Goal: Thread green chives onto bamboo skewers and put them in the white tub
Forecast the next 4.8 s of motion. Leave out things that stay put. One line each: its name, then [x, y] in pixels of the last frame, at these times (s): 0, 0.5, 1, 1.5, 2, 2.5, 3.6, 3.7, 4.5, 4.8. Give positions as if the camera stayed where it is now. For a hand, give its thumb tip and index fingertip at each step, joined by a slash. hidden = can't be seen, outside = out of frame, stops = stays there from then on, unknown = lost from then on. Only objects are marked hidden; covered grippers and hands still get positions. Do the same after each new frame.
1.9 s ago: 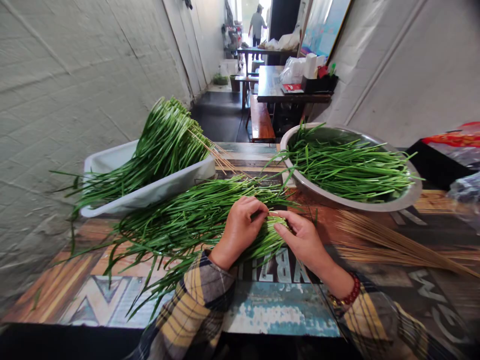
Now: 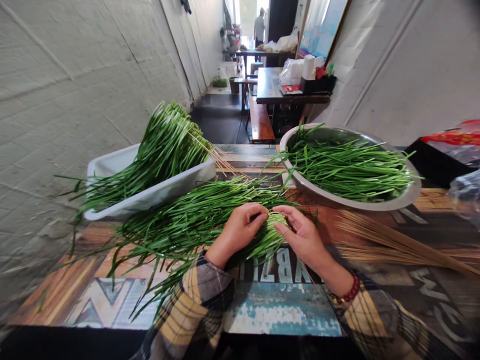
bamboo skewer threaded with green chives: [263, 237] [263, 238] [264, 238] [266, 240] [267, 237] [253, 227] [258, 232] [258, 233] [261, 237] [264, 240]
left hand: [267, 215]/[270, 221] [270, 215]/[270, 223] [273, 215]/[273, 219] [275, 217]/[272, 225] [275, 216]/[273, 225] [260, 203]/[255, 215] [270, 209]/[257, 224] [270, 210]/[257, 224] [266, 218]/[267, 218] [268, 219]/[268, 216]
right hand: [275, 224]/[273, 211] [274, 226]/[272, 214] [274, 222]/[274, 215] [276, 223]/[281, 205] [286, 212]/[279, 205] [279, 223]/[276, 229] [277, 227]/[278, 240] [277, 227]/[278, 240] [290, 212]/[281, 218] [276, 214]/[273, 222]

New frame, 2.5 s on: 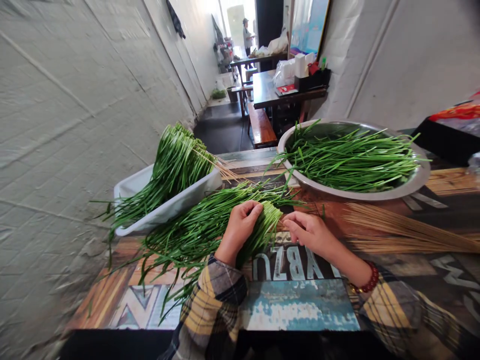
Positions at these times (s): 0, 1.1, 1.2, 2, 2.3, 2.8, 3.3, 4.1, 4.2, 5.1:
bamboo skewer threaded with green chives: [261, 228] [266, 233] [266, 233] [269, 237] [273, 240] [271, 243] [263, 239] [261, 239] [260, 239] [266, 240]
left hand: [264, 205]/[261, 217] [275, 210]/[264, 225] [275, 210]/[264, 225] [272, 218]/[273, 219] [274, 219]/[275, 217] [275, 219]/[274, 217] [245, 205]/[246, 202] [241, 223]/[245, 219] [242, 222]/[245, 218] [267, 213]/[267, 213]
right hand: [285, 222]/[283, 228] [284, 226]/[287, 238] [284, 226]/[287, 238] [294, 210]/[287, 217] [281, 214]/[280, 221] [280, 213]/[279, 221] [278, 211]/[281, 223] [276, 213]/[274, 222] [276, 213]/[274, 222] [275, 217]/[271, 219]

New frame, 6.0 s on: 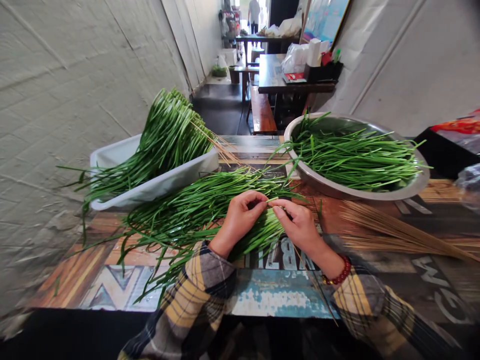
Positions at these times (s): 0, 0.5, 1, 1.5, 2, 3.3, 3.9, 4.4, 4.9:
left hand: [267, 203]/[269, 205] [267, 203]/[269, 206] [266, 203]/[269, 205] [265, 204]/[268, 208] [266, 206]/[272, 211] [258, 202]/[259, 205] [262, 202]/[267, 202] [261, 202]/[265, 205] [270, 206]/[271, 209]
right hand: [275, 208]/[268, 207] [275, 209]/[267, 207] [275, 209]/[271, 206] [275, 208]/[273, 200] [274, 208]/[274, 205] [272, 209]/[271, 208] [273, 209]/[270, 207] [282, 202]/[276, 196] [279, 203]/[278, 208]

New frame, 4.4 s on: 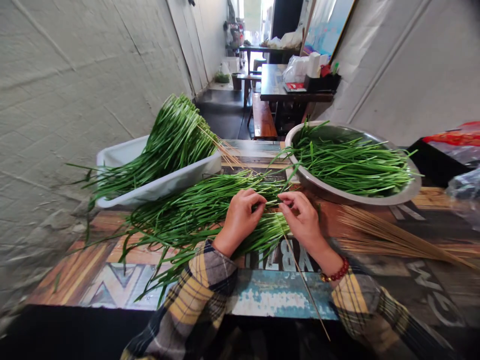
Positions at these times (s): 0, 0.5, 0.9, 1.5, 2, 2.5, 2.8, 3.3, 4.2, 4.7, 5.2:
right hand: [282, 204]/[277, 198] [280, 205]/[278, 210] [293, 196]/[291, 201] [278, 206]/[278, 211] [288, 200]/[288, 202] [297, 207]/[303, 222] [296, 226]/[294, 235] [276, 220]/[276, 217] [275, 212]/[270, 210] stops

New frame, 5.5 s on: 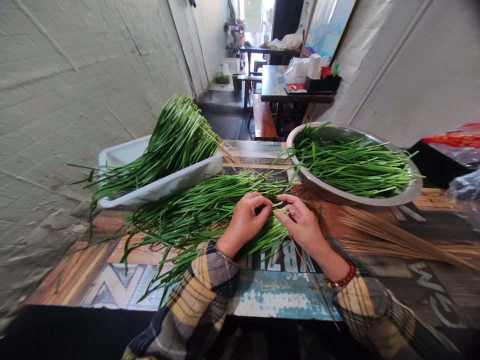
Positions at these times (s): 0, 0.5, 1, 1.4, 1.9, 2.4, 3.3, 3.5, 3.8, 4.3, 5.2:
left hand: [269, 207]/[273, 211] [271, 210]/[276, 215] [254, 196]/[260, 195] [253, 199]/[254, 202] [263, 200]/[267, 198] [266, 204]/[270, 207] [267, 206]/[270, 210] [267, 206]/[271, 210] [266, 206]/[272, 208] [268, 209]/[273, 213] [269, 203]/[268, 212]
right hand: [277, 214]/[277, 199] [276, 213]/[279, 209] [276, 215]/[274, 208] [276, 214]/[274, 209] [275, 214]/[273, 207] [276, 213]/[271, 208] [276, 214]/[270, 209] [275, 214]/[270, 210] [276, 214]/[275, 202] [276, 214]/[276, 206] [299, 200]/[287, 194]

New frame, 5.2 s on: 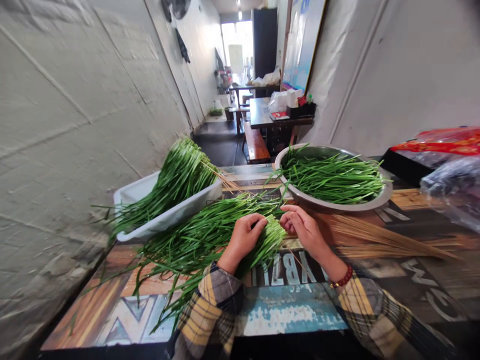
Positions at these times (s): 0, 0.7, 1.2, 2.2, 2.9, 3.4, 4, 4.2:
bamboo skewer threaded with green chives: [266, 243] [231, 256] [244, 279] outside outside outside outside outside
left hand: [266, 220]/[267, 229] [223, 196]/[230, 199] unknown
right hand: [291, 215]/[281, 211] [283, 206]/[270, 214] [307, 208]/[287, 213] [222, 322]/[245, 243] [226, 299]/[232, 275] [241, 293]/[245, 288] [234, 306]/[237, 292] [261, 281]/[256, 276]

